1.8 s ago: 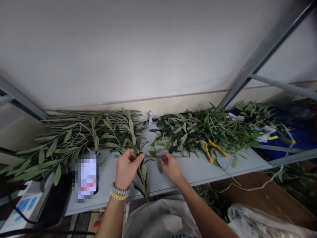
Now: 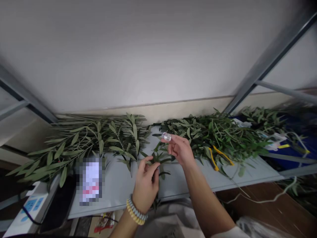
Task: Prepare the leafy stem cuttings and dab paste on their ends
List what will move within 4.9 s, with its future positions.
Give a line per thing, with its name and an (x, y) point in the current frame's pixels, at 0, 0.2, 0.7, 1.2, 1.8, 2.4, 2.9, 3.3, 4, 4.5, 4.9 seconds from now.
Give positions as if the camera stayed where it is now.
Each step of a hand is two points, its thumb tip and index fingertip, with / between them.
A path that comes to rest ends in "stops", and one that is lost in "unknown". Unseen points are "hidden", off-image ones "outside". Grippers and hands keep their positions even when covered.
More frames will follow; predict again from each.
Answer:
leafy stem cutting: (157, 173) (159, 170) (163, 174) (167, 172) (170, 171) (177, 172) (175, 178) (175, 178) (170, 170) (148, 179) (118, 200)
small white and blue paste tube: (166, 138) (166, 138) (169, 144) (174, 146) (177, 150) (183, 154) (180, 161) (179, 160) (190, 146) (173, 123) (158, 122)
left hand: (155, 171)/(161, 165) (156, 172)/(165, 167) (161, 174)/(171, 172) (163, 172)/(174, 169) (166, 171)/(177, 169) (172, 173)/(184, 171) (171, 175)/(183, 176) (170, 175)/(181, 176) (167, 169)/(177, 171) (149, 174)/(152, 172) (116, 191)/(114, 187)
right hand: (170, 137)/(164, 136) (167, 140)/(165, 139) (166, 150)/(168, 147) (172, 149)/(174, 148) (175, 149)/(174, 148) (180, 153)/(181, 153) (178, 157)/(179, 156) (178, 158)/(178, 158) (197, 149)/(193, 144) (170, 127)/(171, 124) (155, 121)/(157, 122)

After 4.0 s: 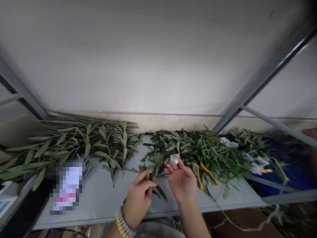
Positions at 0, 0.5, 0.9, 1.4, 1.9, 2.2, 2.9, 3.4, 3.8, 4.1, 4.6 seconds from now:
leafy stem cutting: (153, 184) (128, 191) (93, 212) (104, 189) (114, 178) (120, 186) (122, 171) (136, 175) (143, 175) (149, 171) (155, 173)
small white and blue paste tube: (174, 160) (163, 135) (150, 132) stops
small leafy tip sprig: hidden hidden hidden hidden hidden (147, 154) (145, 158) (170, 160) (175, 160) (167, 159) (170, 159)
left hand: (149, 182)/(159, 185) (130, 186)/(134, 184) (92, 201)/(91, 197) (104, 186)/(103, 183) (117, 169)/(118, 167) (124, 172)/(122, 169) (126, 164)/(128, 162) (138, 171)/(141, 168) (142, 175)/(145, 174) (148, 170)/(154, 169) (153, 171)/(160, 170)
right hand: (181, 164)/(178, 158) (159, 139)/(161, 136) (147, 130)/(149, 131) (145, 128)/(147, 129) (149, 140)/(156, 139) (164, 191)/(166, 183) (144, 160)/(145, 159) (171, 158)/(172, 163) (174, 161)/(174, 157) (165, 159)/(165, 160) (168, 158)/(164, 159)

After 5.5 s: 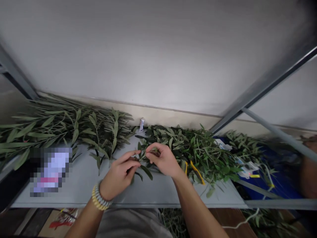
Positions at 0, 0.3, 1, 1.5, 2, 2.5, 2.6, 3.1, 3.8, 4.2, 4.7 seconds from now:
leafy stem cutting: (139, 168) (144, 167) (143, 172) (141, 171) (138, 160) (143, 163) (144, 163) (136, 160) (96, 172) (95, 161) (104, 166)
small leafy tip sprig: (151, 154) (157, 154) (155, 159) (153, 159) (159, 154) (169, 158) (169, 160) (155, 153) (119, 156) (95, 130) (104, 131)
left hand: (136, 164)/(141, 167) (140, 166)/(146, 168) (139, 168)/(145, 170) (137, 167)/(143, 171) (141, 160)/(140, 151) (152, 162)/(148, 165) (152, 162)/(150, 164) (141, 159)/(138, 163) (111, 165)/(116, 167) (102, 157)/(99, 164) (107, 152)/(106, 149)
right hand: (146, 155)/(146, 154) (151, 155)/(151, 154) (149, 158)/(151, 157) (148, 160)/(146, 159) (152, 157)/(151, 157) (160, 158)/(161, 159) (160, 158)/(163, 160) (147, 154)/(151, 152) (123, 158)/(125, 163) (115, 179)/(119, 173) (93, 215)/(87, 223)

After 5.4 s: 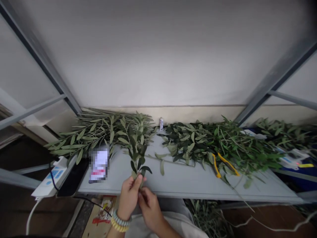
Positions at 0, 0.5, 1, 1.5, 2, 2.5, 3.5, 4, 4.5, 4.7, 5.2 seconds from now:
leafy stem cutting: (137, 153) (107, 136) (95, 133) (92, 130) (109, 129) (113, 129) (90, 140) (90, 139) (85, 142) (82, 139) (103, 145)
yellow-handled cutters: (222, 164) (222, 164) (222, 164) (220, 160) (218, 163) (231, 157) (156, 162) (152, 163) (151, 160) (151, 160) (163, 162)
small leafy tip sprig: (138, 126) (102, 113) (88, 108) (73, 115) (94, 113) (97, 111) (49, 143) (52, 144) (42, 151) (41, 139) hidden
left hand: (142, 175)/(144, 180) (117, 154)/(119, 154) (107, 154)/(109, 153) (121, 153)/(119, 153) (133, 154)/(131, 153) (133, 149)/(132, 148) (132, 135)/(128, 135) (135, 139)/(132, 137) (133, 139)/(129, 139) (131, 137)/(129, 138) (145, 144)/(144, 147)
right hand: (138, 193)/(135, 195) (165, 175)/(164, 173) (169, 171)/(168, 171) (214, 166)/(217, 161) (212, 164)/(223, 160) (224, 152)/(226, 155) (153, 175)/(150, 159) (150, 176)/(147, 162) (146, 170)/(145, 161) (146, 173)/(146, 164) (155, 166)/(157, 170)

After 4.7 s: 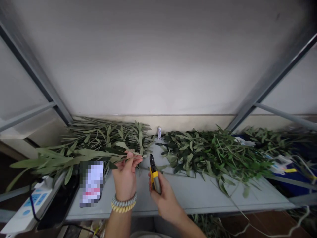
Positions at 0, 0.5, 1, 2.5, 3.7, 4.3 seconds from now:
leafy stem cutting: (79, 160) (104, 165) (103, 166) (107, 157) (131, 174) (134, 156)
yellow-handled cutters: (154, 176) (167, 177) (166, 177) (158, 166) (178, 177) (202, 182)
left hand: (135, 153)/(132, 154) (151, 161)/(149, 163) (152, 162)/(150, 163) (145, 151)/(142, 153) (158, 167)/(157, 169) (154, 176)/(150, 180)
right hand: (151, 192)/(150, 182) (160, 183)/(162, 187) (160, 180)/(159, 187) (154, 175)/(153, 173) (177, 182)/(174, 180) (200, 184)/(198, 182)

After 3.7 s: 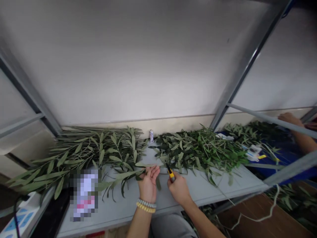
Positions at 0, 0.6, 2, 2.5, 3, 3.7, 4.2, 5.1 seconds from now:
leafy stem cutting: (126, 177) (128, 159) (151, 169) (151, 169) (150, 156) (146, 170) (163, 154) (157, 158)
yellow-handled cutters: (171, 175) (193, 177) (198, 172) (200, 176) stops
leafy stem cutting: hidden hidden (119, 157) (119, 157) (119, 157) (117, 152) (112, 154) (121, 157)
left hand: (151, 167)/(150, 168) (148, 175)/(145, 179) unknown
right hand: (171, 179)/(168, 178) (191, 179)/(190, 177) (193, 177)/(194, 174) (184, 173)/(184, 171) (148, 181)/(153, 179) (149, 190)/(151, 185) (151, 174)/(158, 171) (148, 181)/(151, 175)

